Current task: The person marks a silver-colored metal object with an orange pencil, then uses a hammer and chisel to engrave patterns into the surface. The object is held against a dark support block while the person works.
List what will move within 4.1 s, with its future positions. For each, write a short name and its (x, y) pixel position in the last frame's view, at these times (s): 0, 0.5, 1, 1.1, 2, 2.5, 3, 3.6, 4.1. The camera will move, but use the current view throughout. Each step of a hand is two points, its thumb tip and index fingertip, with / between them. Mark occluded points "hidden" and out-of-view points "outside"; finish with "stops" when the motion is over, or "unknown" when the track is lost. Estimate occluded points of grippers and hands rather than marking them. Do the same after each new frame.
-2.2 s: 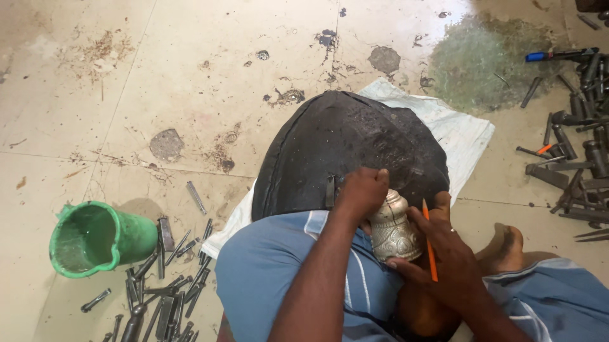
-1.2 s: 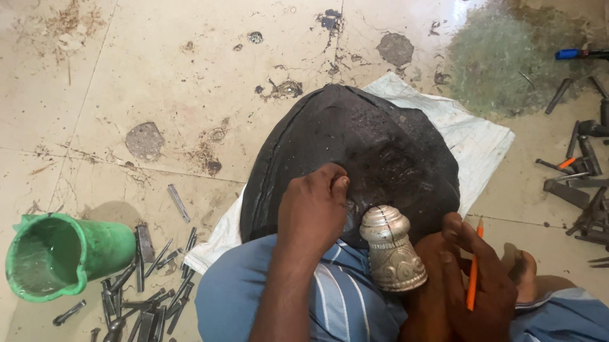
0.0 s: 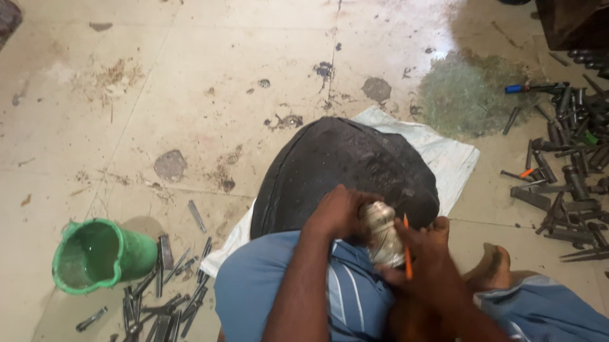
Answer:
engraved silver metal ornament: (383, 235) (394, 228) (385, 228) (386, 226) (399, 230) stops
orange pencil: (407, 247) (422, 225) (418, 233) (421, 232) (515, 210) (512, 202) stops
small steel chisel: (327, 210) (327, 210) (327, 210) (327, 210) (327, 210) (323, 205) (317, 198) (372, 195) (385, 195)
dark-handled hammer: hidden hidden hidden hidden hidden hidden hidden (472, 338) (525, 212)
left hand: (368, 239)/(380, 198) (382, 240)/(377, 205) (377, 244)/(372, 199) (376, 242)/(371, 198) (358, 282)/(341, 276) (318, 212)/(309, 204) (322, 202)/(320, 197) (367, 199)/(364, 190) (375, 203)/(370, 195)
right hand: (379, 269)/(395, 218) (406, 259)/(391, 202) (399, 271)/(392, 211) (397, 267)/(393, 210) (487, 233)/(497, 215) outside outside (507, 323)/(506, 310) (522, 260)/(524, 249)

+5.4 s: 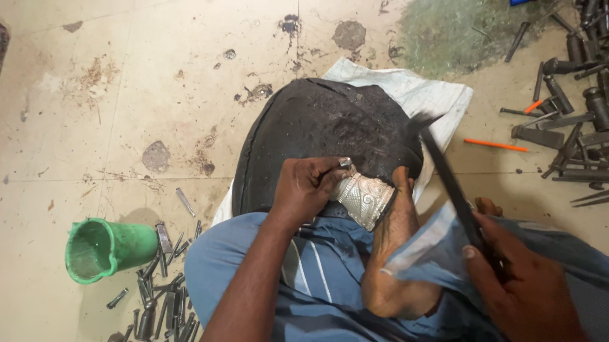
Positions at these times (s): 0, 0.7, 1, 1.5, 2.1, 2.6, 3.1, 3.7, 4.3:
small steel chisel: (344, 166) (345, 167) (346, 167) (347, 167) (349, 168) (354, 169) stops
dark-handled hammer: (452, 190) (442, 203) (437, 208) (429, 204) (474, 184) (483, 195) (407, 201) (470, 194) (467, 190)
right hand: (466, 248)/(476, 214) (548, 248)/(568, 223) (474, 285)/(485, 247) (477, 273)/(480, 249) (476, 286)/(492, 248) (450, 276)/(461, 237) (437, 279)/(440, 241) (461, 274)/(481, 238) (456, 270)/(471, 238)

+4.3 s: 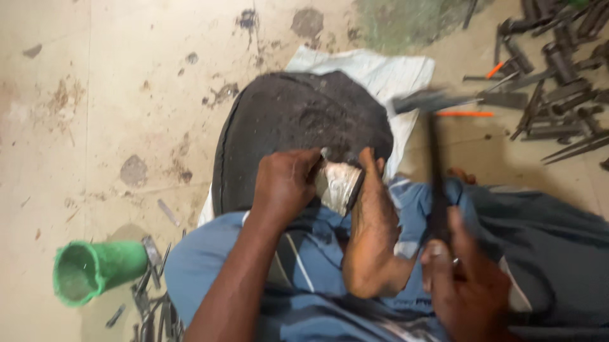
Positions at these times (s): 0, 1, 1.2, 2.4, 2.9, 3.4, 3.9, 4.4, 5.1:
small steel chisel: (324, 155) (322, 155) (321, 153) (296, 149) (305, 155) (307, 158) (310, 156) (314, 154) (322, 152)
dark-handled hammer: (436, 161) (403, 176) (398, 181) (409, 182) (404, 183) (380, 176) (373, 180) (362, 189) (387, 181)
left hand: (315, 172)/(322, 152) (316, 164)/(317, 160) (318, 161)/(317, 161) (296, 157)/(295, 145) (306, 162)/(305, 152) (307, 164)/(307, 154) (307, 164)/(307, 153) (314, 164)/(313, 150) (317, 164)/(318, 155)
right hand: (434, 242)/(445, 208) (411, 240)/(422, 211) (409, 242)/(418, 212) (409, 244)/(411, 218) (410, 246)/(416, 212) (409, 262)/(408, 241) (398, 241)/(402, 209) (390, 251)/(394, 219) (400, 241)/(410, 208)

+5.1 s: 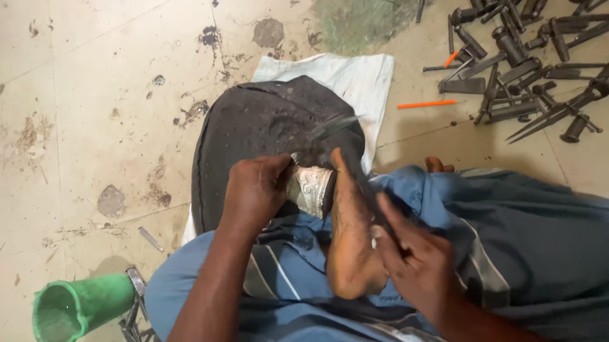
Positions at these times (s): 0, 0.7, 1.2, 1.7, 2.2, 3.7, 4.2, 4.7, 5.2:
engraved silver metal ornament: (308, 189) (308, 189) (308, 189) (311, 187) (312, 185) (289, 190) stops
small steel chisel: (294, 159) (297, 158) (272, 149) (262, 143) (269, 133) (279, 156) stops
dark-handled hammer: (360, 179) (354, 188) (363, 183) (392, 169) (418, 158) (478, 46) (369, 72) (331, 100) (330, 99)
left hand: (291, 171)/(291, 162) (296, 167)/(294, 164) (273, 161)/(273, 151) (266, 142)/(269, 145) (269, 133)/(279, 137) (290, 157)/(287, 149) (295, 149)/(293, 145) (295, 148)/(292, 145) (292, 151)/(288, 147)
right hand: (380, 237)/(385, 202) (371, 235)/(376, 203) (377, 236)/(383, 201) (388, 234)/(388, 222) (405, 223)/(409, 215) (538, 113)/(556, 78) (441, 112)/(426, 58) (400, 129)/(379, 97) (394, 119)/(374, 81)

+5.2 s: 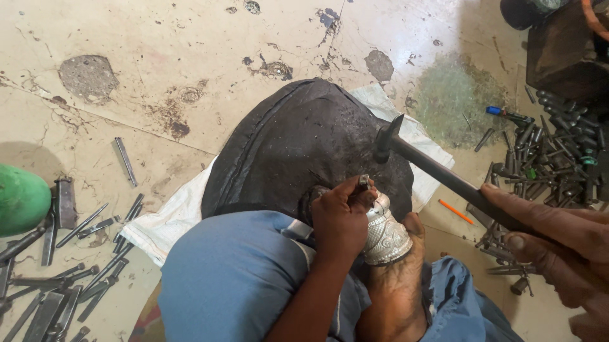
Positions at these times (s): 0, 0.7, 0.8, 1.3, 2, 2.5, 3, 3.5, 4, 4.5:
dark-handled hammer: (444, 178) (432, 191) (437, 186) hidden hidden (499, 108) (496, 92) (483, 124) (515, 106) (553, 85)
right hand: (506, 237)/(496, 196) (497, 251)/(481, 212) (499, 242)/(482, 207) (441, 238)/(425, 195) (454, 248)/(435, 207) (583, 208)/(571, 162) (513, 224)/(504, 171) (532, 235)/(530, 186) (421, 276)/(415, 227) (515, 249)/(519, 199)

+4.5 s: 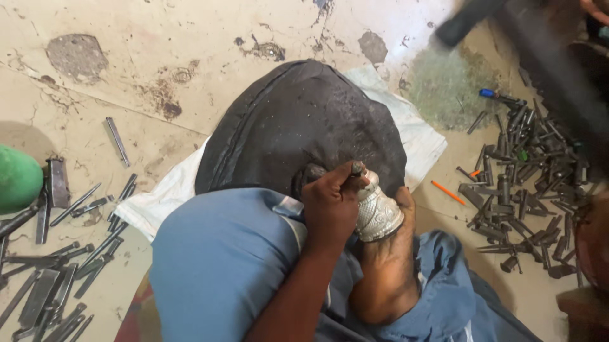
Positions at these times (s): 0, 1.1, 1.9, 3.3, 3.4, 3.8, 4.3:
small steel chisel: (357, 171) (352, 173) (351, 174) (349, 165) (348, 164) (339, 158) (348, 163)
dark-handled hammer: (538, 57) (428, 182) (450, 164) (416, 178) (412, 179) (474, 153) (507, 97)
left hand: (362, 177)/(360, 164) (358, 178)/(360, 165) (356, 178)/(356, 164) (357, 174)/(354, 164) (353, 171)/(353, 159) (353, 165)/(352, 156) (363, 171)/(358, 165)
right hand: (499, 220)/(504, 173) (494, 257)/(498, 213) (500, 262)/(505, 220) (472, 256)/(465, 209) (473, 251)/(465, 206) (519, 233)/(527, 194) (546, 210)/(558, 175)

